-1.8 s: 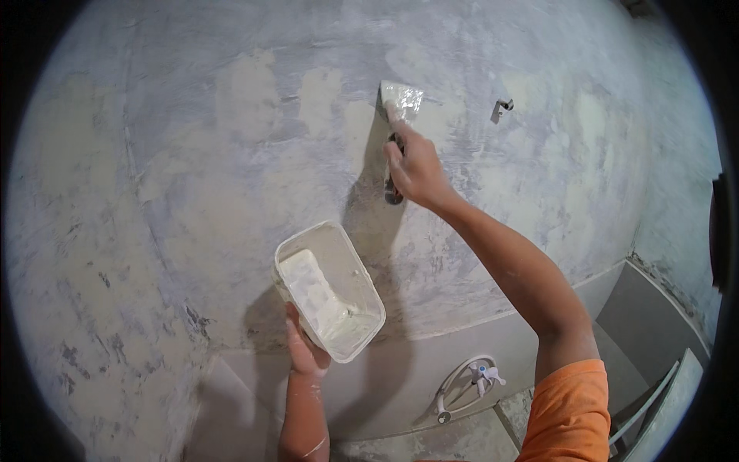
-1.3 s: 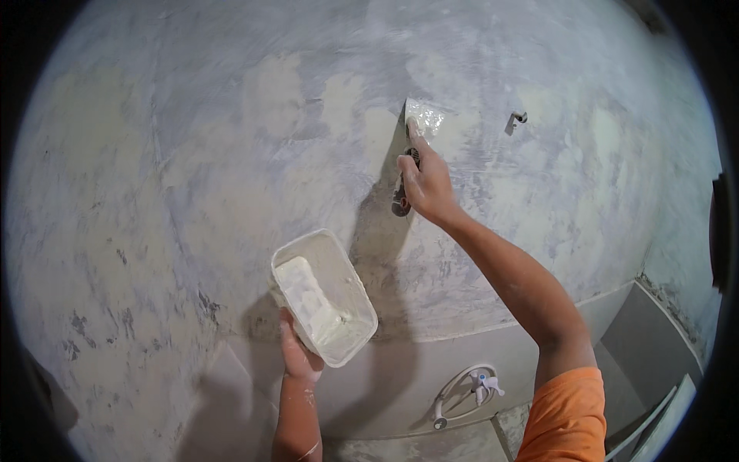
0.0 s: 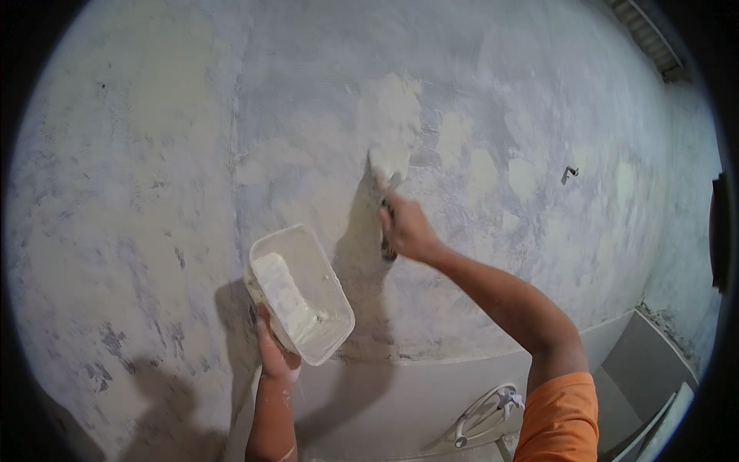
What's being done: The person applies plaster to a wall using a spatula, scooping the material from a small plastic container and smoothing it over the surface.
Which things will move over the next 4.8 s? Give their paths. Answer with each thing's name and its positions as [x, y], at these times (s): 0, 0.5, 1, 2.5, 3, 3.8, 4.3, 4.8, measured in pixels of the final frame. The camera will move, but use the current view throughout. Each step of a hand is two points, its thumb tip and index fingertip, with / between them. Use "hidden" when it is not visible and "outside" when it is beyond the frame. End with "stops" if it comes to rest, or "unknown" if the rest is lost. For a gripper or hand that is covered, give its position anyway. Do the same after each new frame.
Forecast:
white plastic plaster container: [300, 295] [280, 297] [267, 318] [215, 378] [210, 392] [237, 419] [257, 419] [258, 421]
metal spatula with dark handle: [388, 189] [363, 182] [321, 188] [224, 249] [222, 150] [284, 366] [316, 350] [318, 351]
left hand: [256, 307]/[280, 289] [233, 314]/[261, 294] [221, 335]/[243, 314] [181, 398]/[197, 372] [177, 413]/[191, 386] [207, 434]/[224, 418] [226, 431]/[239, 417] [232, 431]/[239, 418]
right hand: [387, 203]/[387, 176] [363, 191]/[360, 156] [311, 207]/[313, 186] [219, 253]/[230, 218] [216, 138]/[213, 147] [281, 359]/[288, 369] [325, 355]/[336, 357] [327, 356]/[338, 358]

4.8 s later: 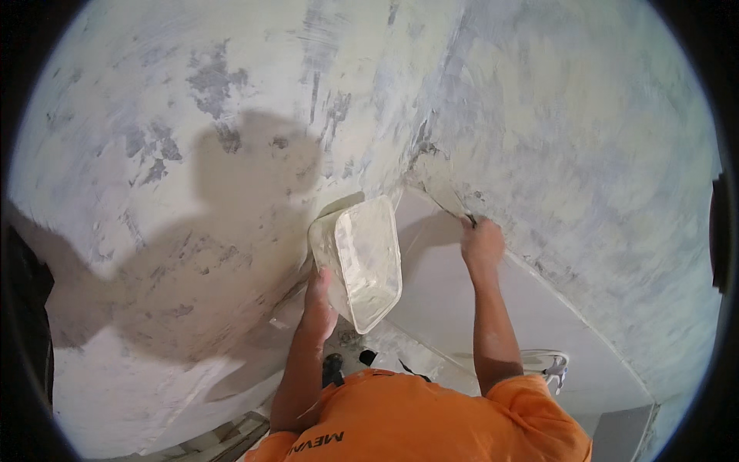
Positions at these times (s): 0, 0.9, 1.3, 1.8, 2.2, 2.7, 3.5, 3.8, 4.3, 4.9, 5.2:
white plastic plaster container: [358, 262] [358, 269] [363, 265] [381, 265] [414, 265] [474, 263] [526, 262] [523, 263] [557, 324] [531, 356] [552, 350]
metal spatula with dark handle: [458, 210] [471, 219] [449, 206] [441, 217] [449, 296] [469, 356] [493, 342] [518, 377] [547, 381] [519, 391] [526, 401]
left hand: [321, 266]/[334, 250] [321, 272]/[335, 256] [328, 263]/[349, 253] [349, 259]/[367, 255] [386, 257]/[407, 259] [448, 247]/[469, 251] [502, 252]/[516, 247] [494, 243]/[511, 241] [554, 309]/[560, 291] [548, 346]/[538, 339] [561, 325]/[552, 339]
right hand: [466, 220]/[474, 228] [471, 227]/[477, 232] [452, 215]/[459, 221] [444, 238]/[451, 242] [457, 314]/[452, 319] [475, 374]/[467, 383] [482, 369]/[500, 360] [503, 397]/[513, 391] [531, 408]/[546, 395] [523, 412]/[521, 408] [520, 425]/[519, 410]

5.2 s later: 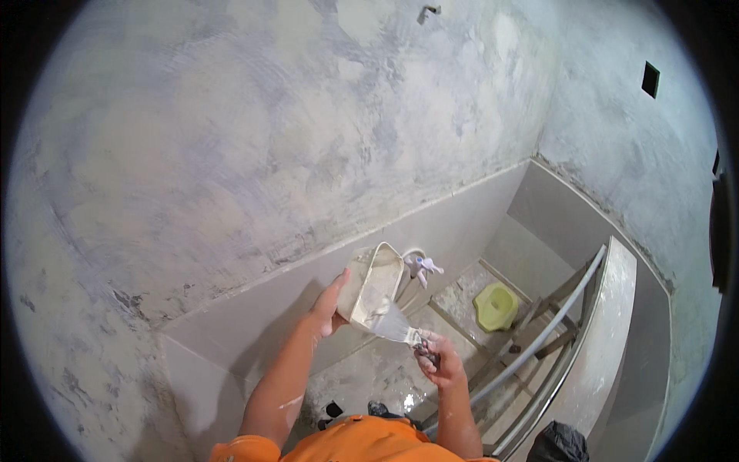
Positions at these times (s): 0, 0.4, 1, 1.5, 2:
white plastic plaster container: [371, 286] [315, 236] [235, 239] [224, 246] [219, 252]
metal spatula with dark handle: [405, 334] [397, 261] [295, 117] [328, 157] [294, 201]
left hand: [348, 270]/[363, 280] [268, 237]/[301, 236] [187, 256]/[215, 235] [181, 265]/[203, 241] [181, 274]/[199, 250]
right hand: [427, 348]/[413, 342] [416, 276]/[395, 273] [300, 162]/[299, 127] [322, 173]/[325, 140] [294, 237]/[293, 199]

